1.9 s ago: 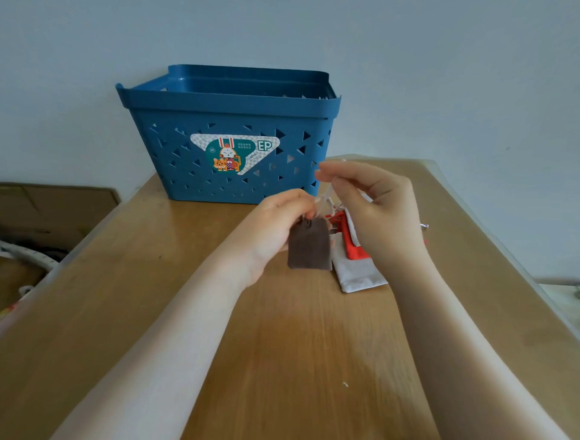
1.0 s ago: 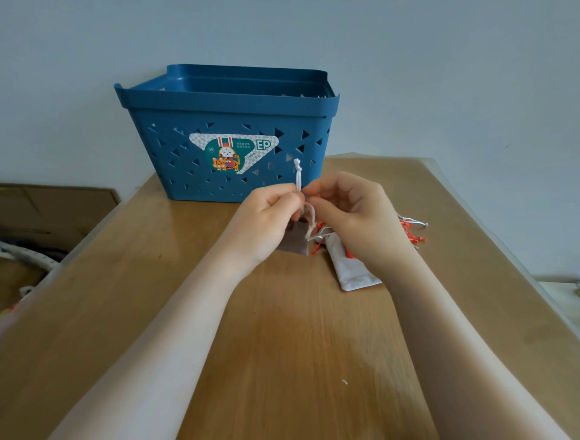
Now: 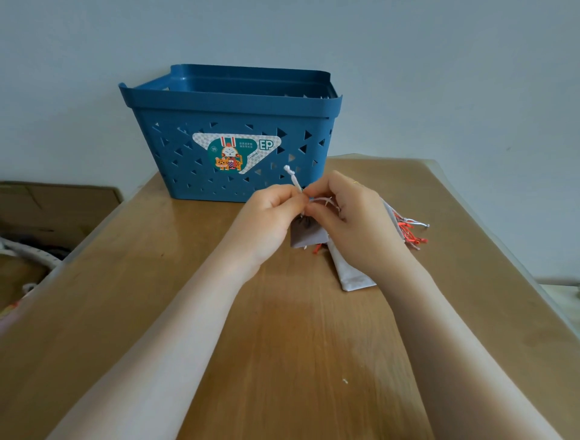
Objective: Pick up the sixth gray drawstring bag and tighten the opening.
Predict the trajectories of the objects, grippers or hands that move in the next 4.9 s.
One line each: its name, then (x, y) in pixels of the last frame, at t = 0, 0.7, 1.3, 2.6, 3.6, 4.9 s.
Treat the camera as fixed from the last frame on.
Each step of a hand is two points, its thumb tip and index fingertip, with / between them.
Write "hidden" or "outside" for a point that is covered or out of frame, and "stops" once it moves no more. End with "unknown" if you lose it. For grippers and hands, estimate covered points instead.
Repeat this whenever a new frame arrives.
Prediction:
gray drawstring bag: (307, 232) (309, 236) (306, 242) (304, 213) (298, 207) (310, 182)
left hand: (307, 192)/(310, 217) (314, 196)/(319, 202) (311, 201)/(314, 207) (311, 191)/(313, 190) (319, 187)/(320, 184) (313, 129)/(300, 104)
right hand: (306, 202)/(303, 197) (316, 190)/(320, 187) (312, 198)/(312, 196) (319, 190)/(309, 199) (327, 184)/(339, 182) (316, 160)/(315, 180)

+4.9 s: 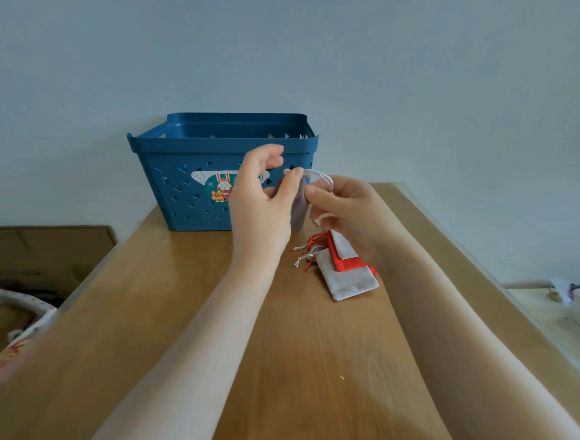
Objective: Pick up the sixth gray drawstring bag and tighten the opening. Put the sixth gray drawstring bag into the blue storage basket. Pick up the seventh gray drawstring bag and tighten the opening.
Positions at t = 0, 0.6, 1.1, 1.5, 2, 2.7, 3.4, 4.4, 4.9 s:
gray drawstring bag: (298, 205) (271, 145) hidden hidden hidden hidden hidden hidden hidden
gray drawstring bag: (345, 245) (345, 245) (345, 245) (345, 245) (348, 236) (296, 228) (289, 246) (308, 273) (309, 265)
left hand: (298, 165)/(287, 147) (266, 141)/(275, 144) (249, 123)/(252, 125) (316, 189)/(327, 193) (309, 243)/(318, 243) (259, 191)/(280, 194) (262, 203)/(262, 212) (303, 202)/(314, 206) (319, 221)/(316, 215)
right hand: (302, 188)/(303, 203) (319, 144)/(315, 151) (316, 162)/(313, 168) (333, 189)/(331, 201) (364, 231)/(369, 220) (303, 207)/(308, 218) (339, 204)/(324, 210) (299, 227)/(294, 231) (313, 205)/(306, 223)

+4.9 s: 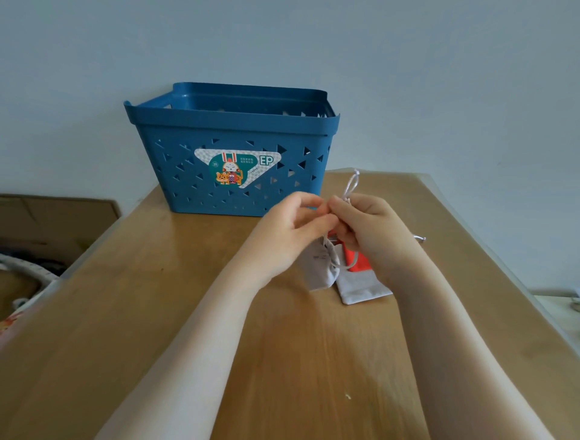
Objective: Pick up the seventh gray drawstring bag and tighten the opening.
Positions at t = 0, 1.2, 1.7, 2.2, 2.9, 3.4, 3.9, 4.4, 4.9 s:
gray drawstring bag: (319, 267) (338, 294) (340, 266) (321, 265) (327, 257) (326, 256) (326, 265) (320, 220) (323, 257)
left hand: (335, 217)/(331, 210) (339, 229)/(320, 256) (310, 212)/(305, 244) (317, 213)/(324, 235) (317, 229)/(326, 225) (310, 209)/(325, 199) (325, 219)/(338, 205) (280, 186)/(301, 199) (311, 192)/(322, 191)
right hand: (329, 198)/(320, 219) (326, 201)/(314, 212) (327, 219)/(327, 234) (318, 248)/(321, 258) (316, 221)/(317, 232) (332, 204)/(325, 231) (343, 199)/(351, 231) (386, 175)/(396, 201) (319, 206)/(314, 229)

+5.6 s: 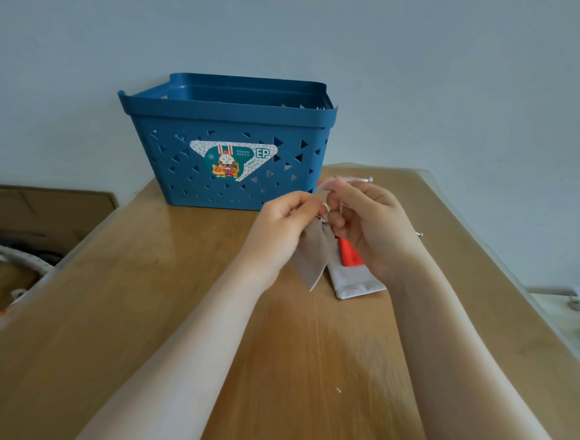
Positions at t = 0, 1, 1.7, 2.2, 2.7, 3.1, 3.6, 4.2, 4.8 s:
gray drawstring bag: (311, 254) (302, 265) (309, 244) (309, 252) (301, 243) (306, 242) (334, 239) (326, 228) (329, 212)
left hand: (322, 201)/(329, 216) (312, 206)/(297, 229) (304, 199)/(318, 212) (317, 208)/(317, 218) (309, 196)/(311, 203) (309, 194)/(310, 192) (327, 198)/(319, 207) (303, 206)/(301, 208) (309, 196)/(305, 205)
right hand: (331, 182)/(321, 196) (324, 194)/(309, 165) (304, 203)/(306, 211) (318, 196)/(321, 198) (309, 200)/(305, 207) (318, 205)/(321, 217) (329, 193)/(330, 213) (330, 194)/(341, 193) (339, 181)/(341, 173)

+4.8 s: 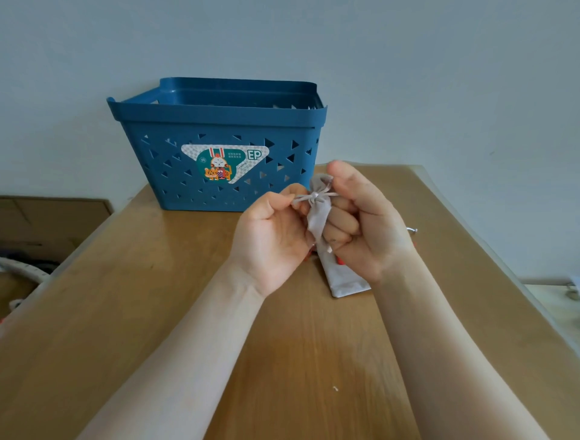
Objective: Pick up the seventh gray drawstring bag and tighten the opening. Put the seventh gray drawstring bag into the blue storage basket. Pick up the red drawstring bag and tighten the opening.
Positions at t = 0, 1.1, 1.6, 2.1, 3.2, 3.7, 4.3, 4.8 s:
gray drawstring bag: (319, 211) (296, 153) (275, 85) hidden hidden hidden hidden hidden
red drawstring bag: (341, 259) (341, 259) (341, 259) (341, 259) (341, 216) (292, 255) (302, 252) (316, 255)
left hand: (299, 196)/(295, 205) (309, 170)/(319, 130) (266, 63)/(270, 57) (274, 114)/(284, 122) (325, 180)/(326, 190) (286, 197)/(276, 232) (251, 191)/(254, 211) (243, 209)/(240, 219)
right hand: (328, 180)/(328, 172) (314, 123)/(324, 160) (305, 105)/(305, 107) (318, 147)/(312, 150) (347, 194)/(340, 187) (319, 223)/(317, 221) (352, 175)/(354, 211) (377, 190)/(376, 207)

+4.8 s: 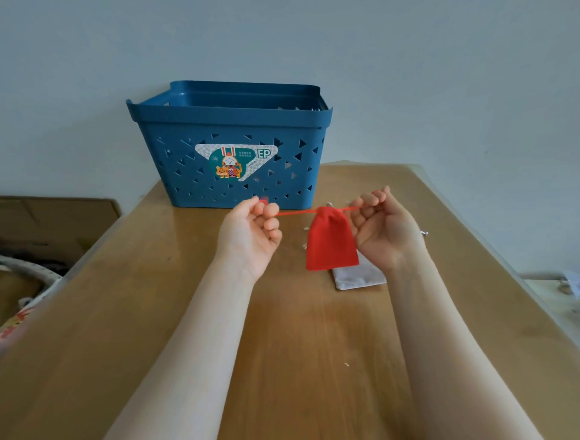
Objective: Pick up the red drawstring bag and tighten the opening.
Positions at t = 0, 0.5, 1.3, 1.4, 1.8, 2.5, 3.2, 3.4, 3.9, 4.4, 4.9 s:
red drawstring bag: (331, 239) (330, 258) (326, 258) (318, 270) (303, 270) (325, 267) (320, 266) (322, 255) (320, 241) (324, 228) (328, 242)
left hand: (258, 203)/(256, 211) (323, 205)/(329, 223) (306, 210)/(297, 239) (302, 204)/(293, 233) (306, 199)/(308, 213) (301, 211)/(306, 216) (326, 224)/(316, 254) (318, 207)/(306, 243) (308, 210)/(320, 231) (310, 216)/(318, 225) (313, 225)/(317, 230)
right hand: (381, 184)/(382, 199) (363, 187)/(351, 197) (352, 187)/(340, 201) (324, 197)/(314, 215) (304, 211)/(307, 229) (335, 196)/(325, 206) (305, 206)/(307, 235) (310, 203)/(300, 210) (324, 206)/(318, 220) (332, 201)/(316, 207) (321, 224)/(316, 230)

